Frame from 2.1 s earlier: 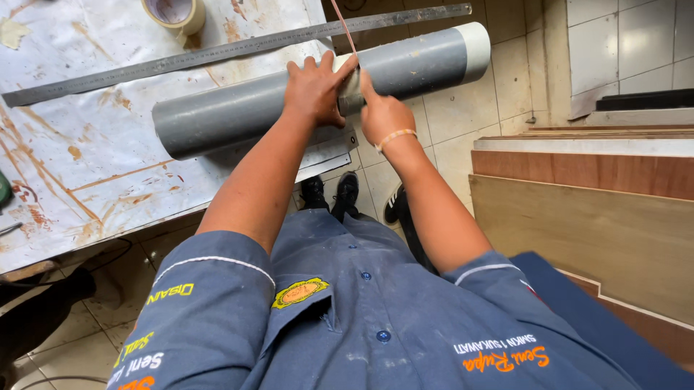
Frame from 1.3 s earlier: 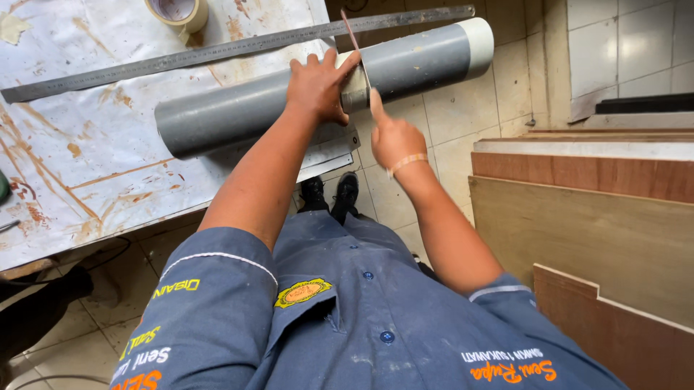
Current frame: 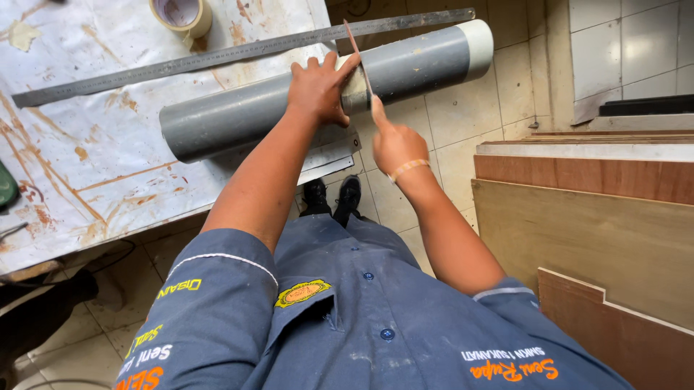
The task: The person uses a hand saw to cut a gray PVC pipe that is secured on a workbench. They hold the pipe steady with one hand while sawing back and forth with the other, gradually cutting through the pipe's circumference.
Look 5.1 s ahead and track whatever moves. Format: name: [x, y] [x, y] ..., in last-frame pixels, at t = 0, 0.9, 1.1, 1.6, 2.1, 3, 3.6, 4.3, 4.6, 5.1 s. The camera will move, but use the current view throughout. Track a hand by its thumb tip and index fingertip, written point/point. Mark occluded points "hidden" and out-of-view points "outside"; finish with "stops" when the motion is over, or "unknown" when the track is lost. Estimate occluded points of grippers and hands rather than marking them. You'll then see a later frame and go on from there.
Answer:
thin hand saw blade: [360, 61] [358, 63] [347, 36] [352, 51] [356, 61] [351, 51] [362, 74] [363, 76] [353, 37] [352, 37]
right hand: [384, 137]/[375, 100] [375, 133]/[370, 99] [365, 102]/[360, 73] [371, 124]/[367, 90] [376, 138]/[369, 102] [370, 123]/[365, 90] [381, 151]/[374, 113] [384, 150]/[375, 115] [368, 112]/[365, 77] [367, 108]/[364, 74]

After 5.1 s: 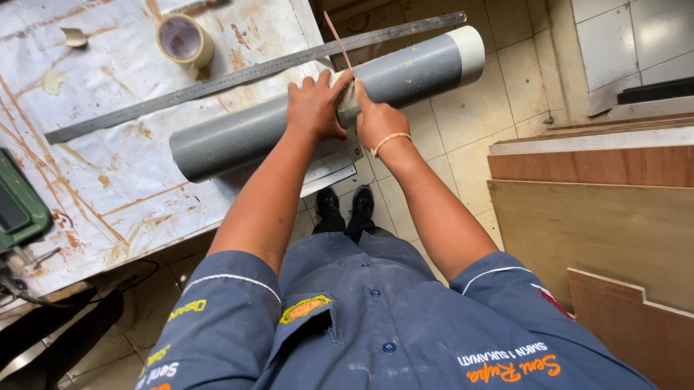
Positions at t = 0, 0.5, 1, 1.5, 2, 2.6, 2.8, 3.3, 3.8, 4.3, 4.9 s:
thin hand saw blade: [343, 49] [341, 46] [337, 45] [347, 57] [345, 52] [341, 49] [355, 89] [355, 90] [352, 78] [349, 80] [340, 57]
right hand: [363, 115]/[358, 82] [360, 106]/[356, 74] [362, 115]/[357, 81] [366, 121]/[359, 89] [366, 120]/[359, 87] [363, 113]/[356, 82] [383, 160]/[371, 125] [379, 158]/[369, 123] [375, 146]/[365, 112] [376, 149]/[367, 115] [367, 125]/[359, 92]

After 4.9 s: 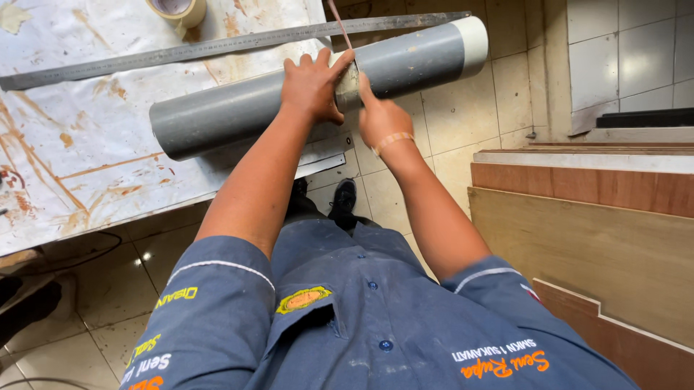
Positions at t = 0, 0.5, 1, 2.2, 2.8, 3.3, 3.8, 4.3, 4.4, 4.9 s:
thin hand saw blade: [347, 38] [346, 30] [345, 26] [358, 74] [358, 67] [350, 46] [348, 37] stops
left hand: [339, 123]/[350, 56] [340, 122]/[352, 54] [340, 122]/[352, 55] [341, 124]/[337, 54] stops
right hand: [367, 112]/[361, 77] [361, 100]/[358, 62] [361, 91]/[357, 57] [380, 154]/[372, 115] [373, 141]/[369, 103] [367, 118]/[363, 84] [367, 109]/[360, 73] [363, 99]/[359, 62] [366, 107]/[360, 69] [368, 115]/[363, 75]

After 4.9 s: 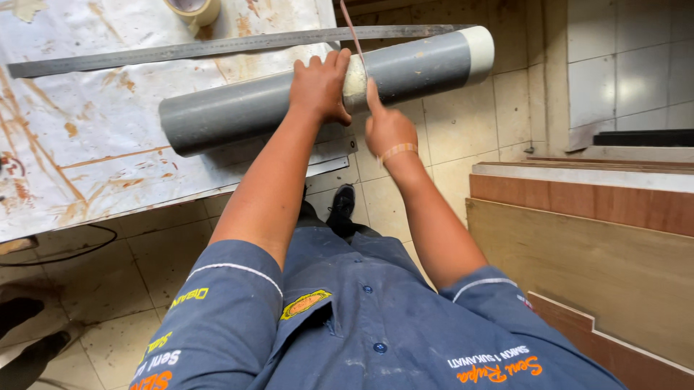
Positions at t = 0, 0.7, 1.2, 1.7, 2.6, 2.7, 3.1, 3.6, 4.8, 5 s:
thin hand saw blade: [356, 40] [360, 56] [357, 44] [358, 37] [354, 36] [354, 38] [355, 34] [354, 33] [365, 69] [351, 33]
right hand: [374, 120]/[370, 82] [376, 130]/[372, 93] [374, 120]/[369, 83] [371, 109]/[367, 70] [370, 106]/[365, 68] [370, 105]/[364, 68] [368, 95]/[364, 57] [372, 97]/[364, 59] [384, 150]/[377, 110] [365, 98]/[360, 60]

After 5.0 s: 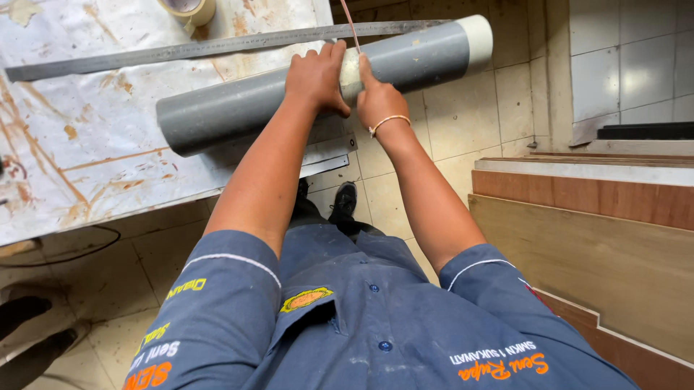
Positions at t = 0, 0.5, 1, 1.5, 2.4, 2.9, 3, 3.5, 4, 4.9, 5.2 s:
thin hand saw blade: [352, 28] [352, 21] [354, 25] [355, 30] [359, 45] [358, 36] [352, 24] [353, 27] [356, 32] [358, 44] [359, 53]
right hand: [367, 95]/[362, 55] [368, 95]/[363, 56] [367, 103]/[364, 68] [368, 103]/[365, 69] [374, 123]/[369, 84] [372, 118]/[370, 77] [369, 102]/[365, 62] [374, 108]/[368, 67] [373, 109]/[368, 71] [374, 124]/[366, 87] [372, 137]/[366, 96]

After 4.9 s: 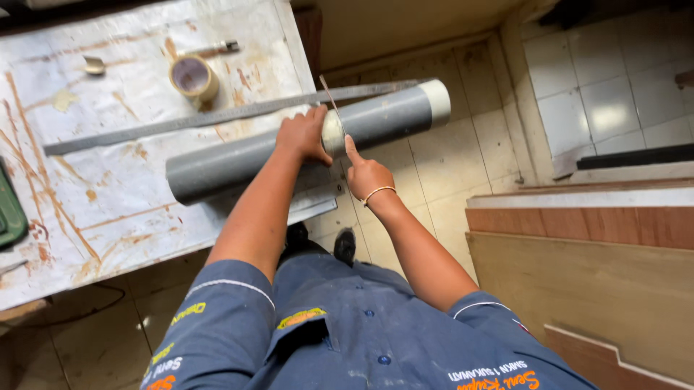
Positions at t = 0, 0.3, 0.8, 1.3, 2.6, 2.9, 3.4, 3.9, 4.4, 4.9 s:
thin hand saw blade: [335, 107] [336, 114] [331, 100] [327, 85] [325, 82] [332, 95] [330, 88] [327, 84] stops
right hand: [355, 170]/[345, 140] [354, 180]/[345, 147] [348, 163]/[342, 133] [344, 143]/[338, 116] [344, 137]/[339, 111] [349, 154]/[343, 125] [345, 142]/[340, 116] [341, 138]/[337, 112] stops

